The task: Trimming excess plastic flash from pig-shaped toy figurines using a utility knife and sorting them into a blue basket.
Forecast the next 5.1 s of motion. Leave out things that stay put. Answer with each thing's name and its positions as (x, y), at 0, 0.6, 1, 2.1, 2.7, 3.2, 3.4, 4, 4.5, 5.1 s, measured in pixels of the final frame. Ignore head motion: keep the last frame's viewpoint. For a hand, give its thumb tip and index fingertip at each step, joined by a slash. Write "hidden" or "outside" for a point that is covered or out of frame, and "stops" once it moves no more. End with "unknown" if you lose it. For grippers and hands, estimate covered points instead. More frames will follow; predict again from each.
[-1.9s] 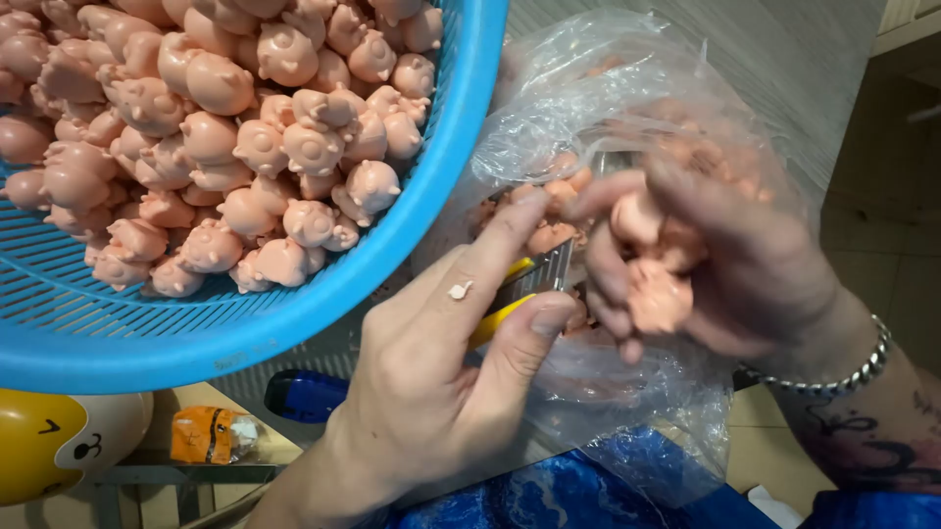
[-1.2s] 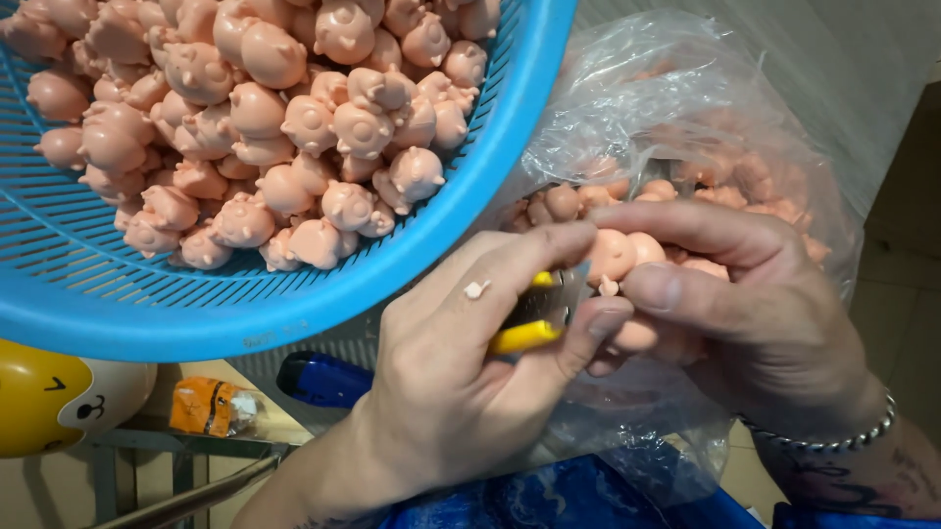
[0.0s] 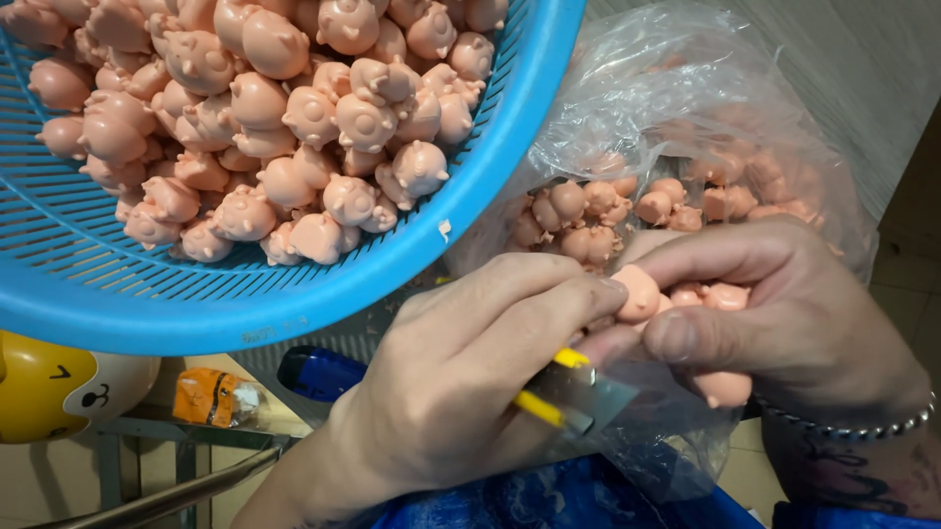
yellow utility knife: (565, 391) (540, 348) (570, 320) (624, 335) (627, 336) (629, 334) (629, 332) (629, 333) (626, 327) (586, 403)
pink pig figurine: (637, 295) (662, 280) (686, 284) (676, 281) (674, 289) (672, 290) (669, 289) (663, 290) (653, 284) (673, 136)
left hand: (630, 337)/(617, 291) (621, 326)/(595, 230) (646, 351)/(636, 228) (642, 371)/(641, 236) (639, 369)/(645, 238) (637, 368)/(647, 241) (641, 364)/(646, 243) (638, 365)/(642, 231) (631, 357)/(633, 228) (599, 442)/(610, 355)
right hand: (659, 340)/(619, 301) (669, 340)/(636, 251) (662, 343)/(676, 254) (703, 304)/(666, 228) (703, 311)/(668, 237) (692, 309)/(670, 238) (694, 311)/(667, 237) (682, 302)/(664, 232) (676, 297)/(652, 228) (681, 244)/(664, 128)

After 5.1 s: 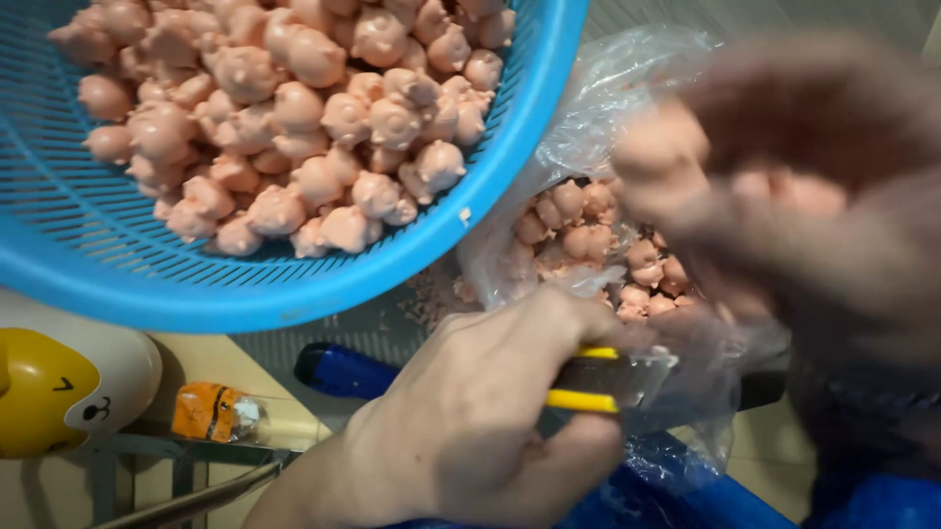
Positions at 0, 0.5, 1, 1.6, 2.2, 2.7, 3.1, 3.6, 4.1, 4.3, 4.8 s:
yellow utility knife: (595, 379) (584, 413) (549, 282) (596, 285) (601, 288) (592, 287) (601, 296) stops
pink pig figurine: (659, 150) (435, 78) stops
pink pig figurine: hidden hidden (622, 198) (640, 243) (639, 252) (639, 232) (634, 241) (627, 244) (630, 246) (629, 249) (639, 242)
left hand: (608, 414)/(615, 334) (623, 446)/(635, 379) (584, 313)/(575, 213) (606, 318)/(603, 219) (609, 315)/(608, 228) (599, 322)/(582, 201) (609, 327)/(597, 215) (611, 326)/(594, 219) (606, 323)/(597, 220) (608, 326)/(602, 218) (602, 319)/(602, 222)
right hand: (670, 241)/(651, 143) (569, 246)/(520, 237) (657, 253)/(592, 170) (645, 314)/(634, 240) (637, 328)/(631, 245) (672, 277)/(653, 202) (686, 265)/(645, 212) (668, 274)/(638, 206) (665, 275)/(641, 213) (652, 286)/(638, 216) (672, 269)/(641, 203)

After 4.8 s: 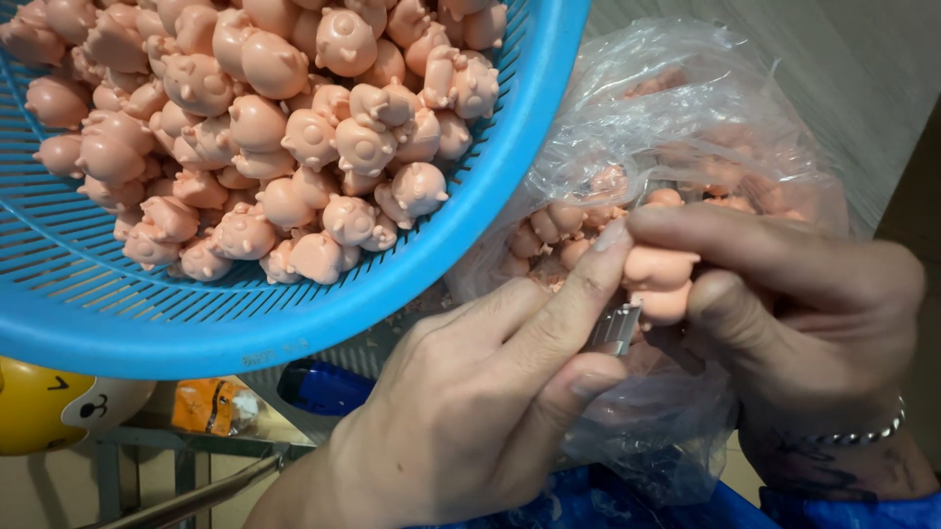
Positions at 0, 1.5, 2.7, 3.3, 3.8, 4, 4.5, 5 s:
yellow utility knife: (610, 331) (714, 379) (685, 311) (627, 303) (708, 316) (706, 315) (702, 316) (696, 322)
pink pig figurine: (659, 282) (412, 43) stops
pink pig figurine: hidden (737, 231) (749, 255) (750, 278) (771, 249) (764, 258) (759, 261) (754, 274)
left hand: (611, 365)/(614, 248) (757, 467)/(763, 304) (712, 359)/(700, 226) (694, 354)/(715, 250) (716, 354)/(729, 228) (722, 354)/(713, 222) stops
right hand: (689, 293)/(657, 215) (782, 258)/(669, 187) (709, 325)/(710, 233) (695, 345)/(716, 262) (772, 295)/(736, 196) (783, 310)/(734, 204) (784, 308)/(717, 213) (778, 311)/(718, 222)

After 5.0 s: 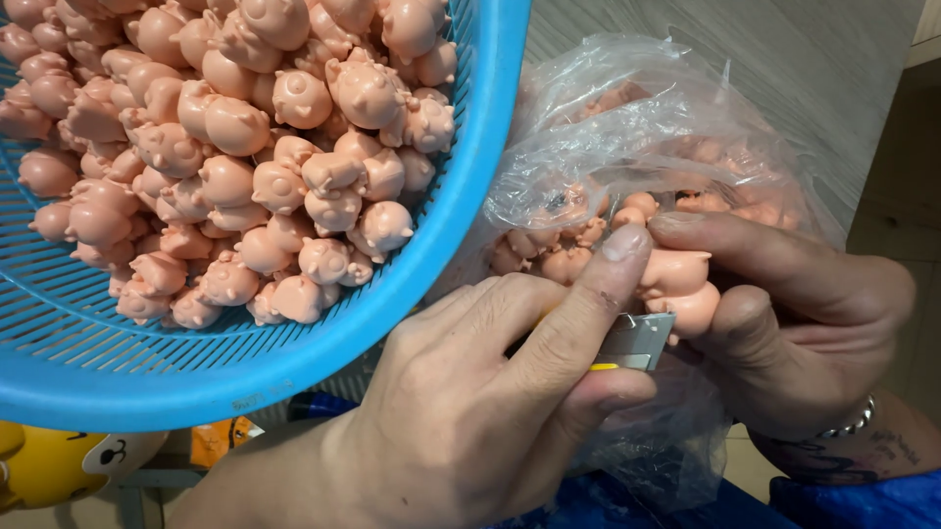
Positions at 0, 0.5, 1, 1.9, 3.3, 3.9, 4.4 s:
yellow utility knife: (626, 342) (630, 348) (626, 354) (558, 357) (591, 333) (583, 332) (603, 331)
pink pig figurine: (679, 291) (680, 299) (685, 283) (208, 43) stops
pink pig figurine: hidden hidden hidden (629, 210) (671, 279) (680, 258) (676, 264)
left hand: (651, 377)/(630, 250) (643, 384)/(642, 262) (642, 390)/(635, 255) (586, 410)/(578, 242) (607, 380)/(607, 260) (592, 374)/(587, 240) (630, 371)/(609, 231)
right hand: (724, 318)/(669, 232) (699, 327)/(684, 246) (725, 305)/(659, 218) (666, 240)/(627, 155) (663, 332)/(667, 236) (735, 287)/(718, 169) (741, 258)/(678, 205)

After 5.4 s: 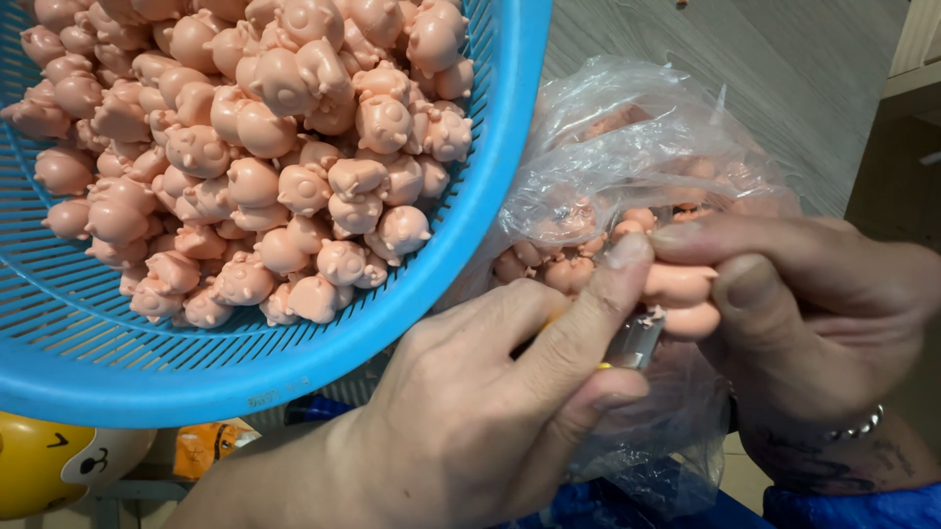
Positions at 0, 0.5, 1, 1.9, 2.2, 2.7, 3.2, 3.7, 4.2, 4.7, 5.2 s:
yellow utility knife: (628, 345) (623, 351) (625, 347) (641, 403) (620, 349) (617, 345) (557, 359) (628, 389) (648, 474) (611, 320) (627, 333)
pink pig figurine: (681, 300) (674, 294) (672, 300) (693, 261) (677, 276) (678, 285) (670, 262) (683, 266) (290, 43) hidden hidden
left hand: (637, 376)/(637, 256) (642, 388)/(626, 257) (641, 379)/(629, 258) (664, 434)/(646, 330) (647, 384)/(616, 258) (650, 371)/(628, 263) (673, 390)/(672, 299) (671, 413)/(665, 295) (696, 499)/(679, 399) (632, 354)/(637, 318) (647, 370)/(647, 297)
right hand: (739, 281)/(678, 242) (726, 265)/(681, 236) (725, 281)/(680, 244) (752, 212)/(694, 204) (730, 243)/(667, 222) (726, 250)/(669, 233) (711, 248)/(669, 233) (738, 242)/(679, 226) (662, 249)/(644, 176) (632, 342)/(676, 311) (615, 312)/(597, 245)

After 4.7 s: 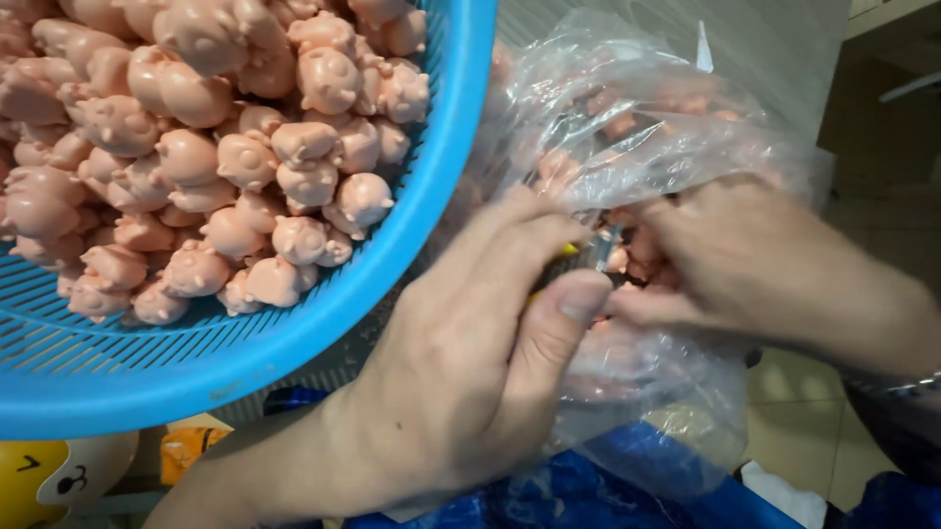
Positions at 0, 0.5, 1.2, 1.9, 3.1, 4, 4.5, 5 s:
yellow utility knife: (576, 256) (593, 266) (587, 217) (531, 298) (604, 287) (583, 292) stops
handful of pink pig figurines: hidden (612, 221) (717, 185) (640, 248) (659, 259) (654, 245) (649, 250) (646, 263)
left hand: (598, 288)/(605, 253) (614, 302)/(613, 228) (595, 241)/(597, 225) (616, 284)/(579, 190) (637, 315)/(606, 174) (627, 317)/(607, 173) (629, 306)/(584, 165) (628, 308)/(580, 184)
right hand: (618, 299)/(661, 264) (596, 267)/(574, 199) (772, 95)/(651, 92) (661, 105)/(597, 220) (634, 312)/(641, 234) (663, 264)/(608, 190) (688, 257)/(637, 189) (685, 263)/(634, 203)

